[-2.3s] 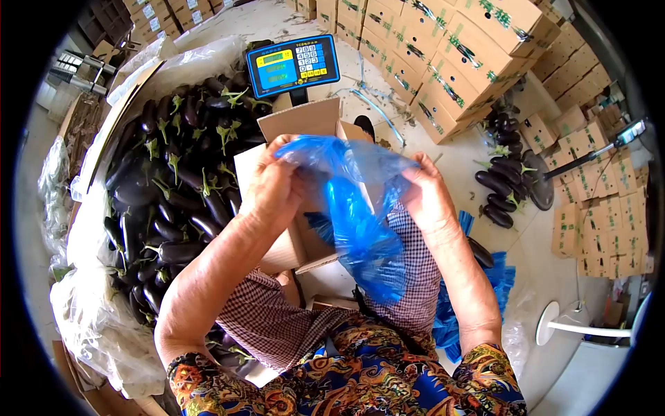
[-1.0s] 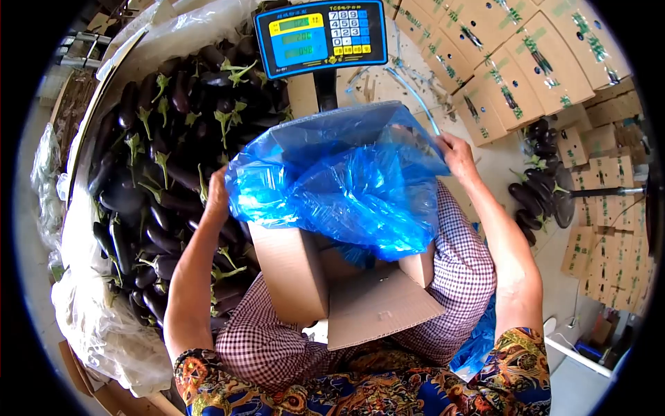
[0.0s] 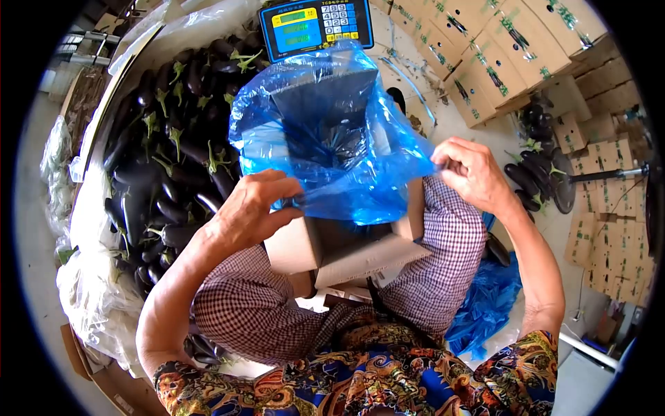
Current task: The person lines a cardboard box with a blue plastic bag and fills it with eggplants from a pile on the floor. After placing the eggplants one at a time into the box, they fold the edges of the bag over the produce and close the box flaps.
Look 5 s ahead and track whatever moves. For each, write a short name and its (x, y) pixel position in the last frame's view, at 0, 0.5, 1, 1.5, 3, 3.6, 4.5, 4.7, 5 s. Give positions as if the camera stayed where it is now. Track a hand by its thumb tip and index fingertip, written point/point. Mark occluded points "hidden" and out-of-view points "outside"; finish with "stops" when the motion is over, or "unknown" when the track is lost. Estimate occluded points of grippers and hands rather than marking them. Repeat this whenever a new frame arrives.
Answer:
blue plastic bag: (327, 140) (334, 196) (331, 178) (340, 185) (353, 188) (335, 164) (337, 152) (339, 147) (339, 153)
open cardboard box: (341, 198) (341, 198) (341, 198) (340, 193) (331, 190) (295, 184) stops
thick dark eggplant: hidden hidden hidden hidden hidden (256, 217) (256, 217) (268, 215) (256, 235)
left hand: (296, 212)/(295, 196) (306, 312)/(314, 308) (262, 233)/(250, 214) (279, 238)/(285, 225) (269, 125)/(272, 123) (260, 172)/(268, 170) (263, 278)/(255, 271) (282, 234)/(257, 219) (266, 245)/(252, 236)
right hand: (444, 173)/(445, 166) (454, 256)/(450, 252) (439, 193)/(439, 188) (434, 186)/(434, 189) (323, 151)/(315, 133) (351, 198)/(353, 181) (345, 198)/(347, 184) (347, 197)/(350, 185) (343, 201)/(346, 192)

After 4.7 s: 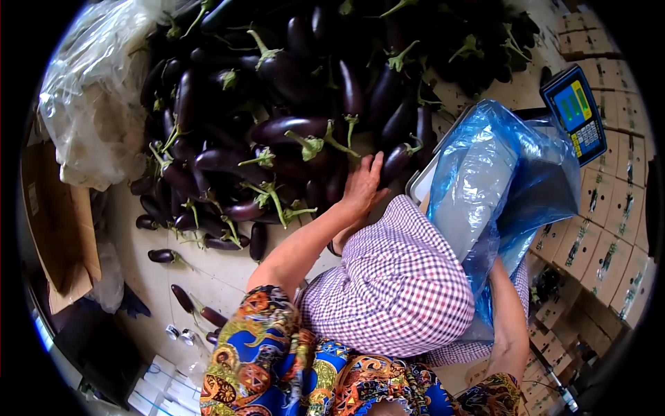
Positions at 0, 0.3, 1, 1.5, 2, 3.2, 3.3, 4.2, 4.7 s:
blue plastic bag: (501, 192) (494, 194) (485, 217) stops
thick dark eggplant: (396, 162) (373, 170) (469, 119) (263, 39) (298, 89) stops
long dark eggplant: (291, 79) (291, 79) (291, 79) (291, 79) (314, 146) hidden hidden hidden hidden
dark purple eggplant: hidden hidden hidden (345, 195) (345, 195) (344, 158) (352, 189) (581, 275) (472, 233)
left hand: (384, 187)/(381, 152) (378, 191)/(363, 163) (507, 132)/(484, 90) (253, 79)/(250, 44) (281, 122)/(288, 113) (350, 179)/(327, 153) (356, 177)/(337, 164) (548, 285)/(573, 235) (332, 145)/(334, 137)
right hand: (464, 224)/(469, 215) (458, 223)/(461, 215) (523, 252)/(523, 227) (481, 240)/(480, 230) (492, 234)/(489, 225) (450, 197)/(443, 195) (444, 197)/(438, 194) (574, 261)/(566, 231) (469, 209)/(468, 204)

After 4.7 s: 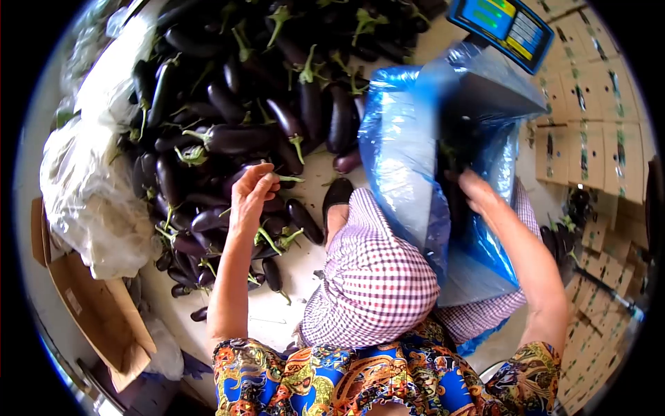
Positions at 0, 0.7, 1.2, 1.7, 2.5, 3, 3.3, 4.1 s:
thick dark eggplant: (240, 138) (237, 144) (276, 108) (473, 207) hidden hidden hidden hidden
reddish purple eggplant: (348, 161) (348, 161) (348, 161) (348, 161) (348, 161) (342, 161) (306, 193) (272, 242)
left hand: (270, 175)/(273, 166) (295, 135)/(294, 101) (283, 143)/(273, 87) (258, 139)/(254, 102) (258, 168)/(251, 150) (341, 177)/(324, 164) (302, 221)/(279, 206) (266, 275)/(243, 259)
right hand: (442, 170)/(443, 165) (429, 177)/(426, 183) (489, 159)/(498, 128) (468, 206)/(471, 184) (447, 197)/(449, 191) (454, 202)/(456, 197) (454, 202)/(457, 197) (454, 187)/(454, 176)

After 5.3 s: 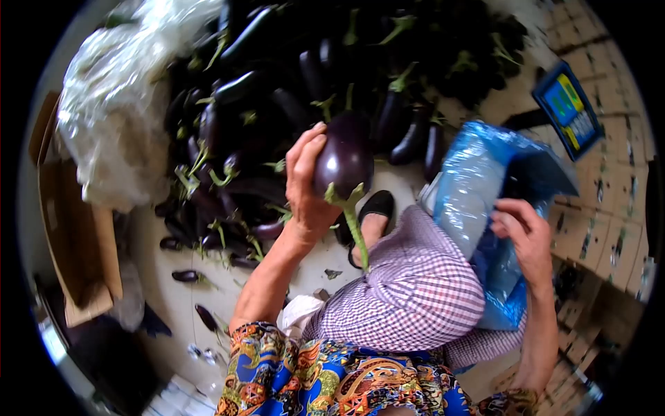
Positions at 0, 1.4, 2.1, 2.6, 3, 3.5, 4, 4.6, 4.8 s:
long purple eggplant: hidden (267, 190) (288, 161) (574, 222) (494, 224) hidden hidden hidden hidden
short reddish eggplant: (310, 181) (310, 181) (310, 181) (310, 181) (310, 181) (310, 181) (303, 176) (258, 298) (268, 302)
left hand: (357, 169)/(321, 138) (348, 219)/(351, 209) (258, 175)/(269, 172) (549, 265)/(543, 232) (388, 197)/(389, 190) (313, 211)/(312, 199) (300, 193)/(304, 163) (262, 313)/(261, 294) (266, 299)/(260, 281)
right hand: (505, 215)/(498, 205) (474, 208)/(466, 200) (481, 219)/(485, 208) (585, 229)/(576, 206) (503, 204)/(513, 204) (489, 200)/(495, 190) (496, 219)/(499, 203) (496, 221)/(495, 209) (498, 222)/(496, 216)

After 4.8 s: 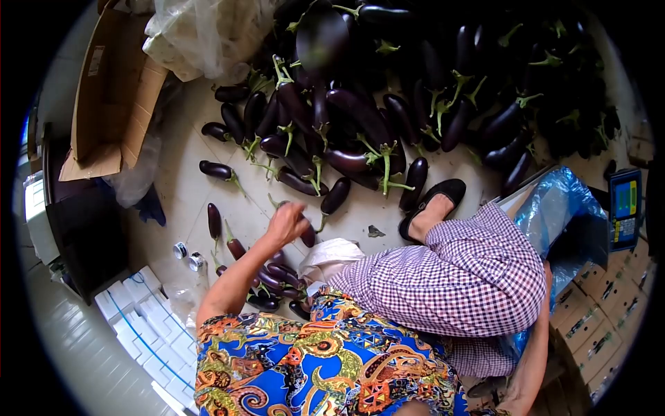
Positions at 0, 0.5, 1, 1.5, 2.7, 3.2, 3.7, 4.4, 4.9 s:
open cardboard box: (561, 239) (561, 239) (561, 239) (561, 239) (561, 239) (526, 270) (528, 257) (543, 264) (542, 265)
large purple eggplant: (350, 163) (377, 161) (414, 134) (379, 159) (341, 96) (577, 289) (536, 282) (529, 279) (529, 279)
left hand: (302, 227)/(304, 207) (376, 161)/(380, 158) (415, 122)/(425, 121) (384, 172)/(377, 151) (353, 90)/(327, 61) (600, 302)/(603, 267) (552, 296)/(567, 260) (577, 127)/(568, 112) (533, 81)/(516, 62)
right hand: (539, 261)/(536, 255) (533, 270)/(534, 265) (530, 268)/(532, 261) (528, 267)/(533, 260) (566, 283)/(579, 278) (547, 278)/(568, 271) (544, 282)/(549, 279) (551, 291)/(563, 271) (574, 294)/(588, 290)

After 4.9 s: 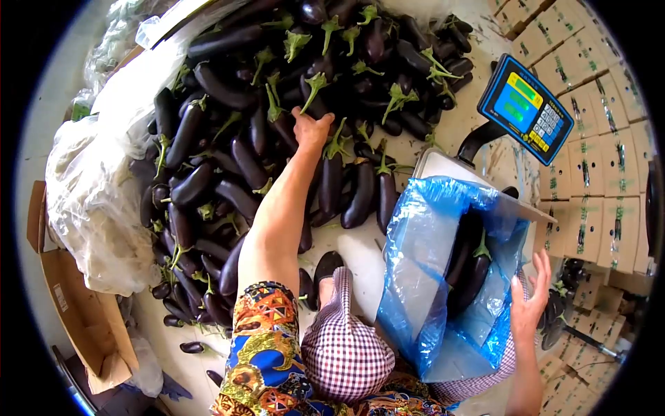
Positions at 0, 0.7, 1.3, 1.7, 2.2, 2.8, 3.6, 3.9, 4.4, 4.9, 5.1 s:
blue plastic bag: (457, 270) (457, 270) (457, 270) (457, 270) (457, 270) (448, 279) (444, 278) (458, 279) (467, 278) (462, 282) (460, 262)
glossy purple eggplant: (315, 104) (437, 305) (485, 311) (465, 263) (475, 287) (475, 287) hidden hidden hidden hidden hidden
left hand: (329, 113)/(306, 111) (404, 267)/(445, 256) (341, 254)/(343, 241) (327, 280)/(327, 268) (275, 278)/(274, 269) (308, 273)/(311, 262) (466, 277)/(472, 252) (467, 309)/(479, 301) (479, 251)/(477, 248) (489, 266)/(488, 259) (497, 257)/(496, 251)
right hand: (517, 279)/(537, 254) (463, 296)/(440, 268) (484, 318)/(479, 302) (456, 284)/(471, 266) (542, 219)/(535, 217) (498, 230)/(496, 225) (489, 232)/(489, 231) (512, 221)/(511, 226) (559, 209)/(558, 212) (474, 272)/(486, 252) (469, 275)/(484, 266)

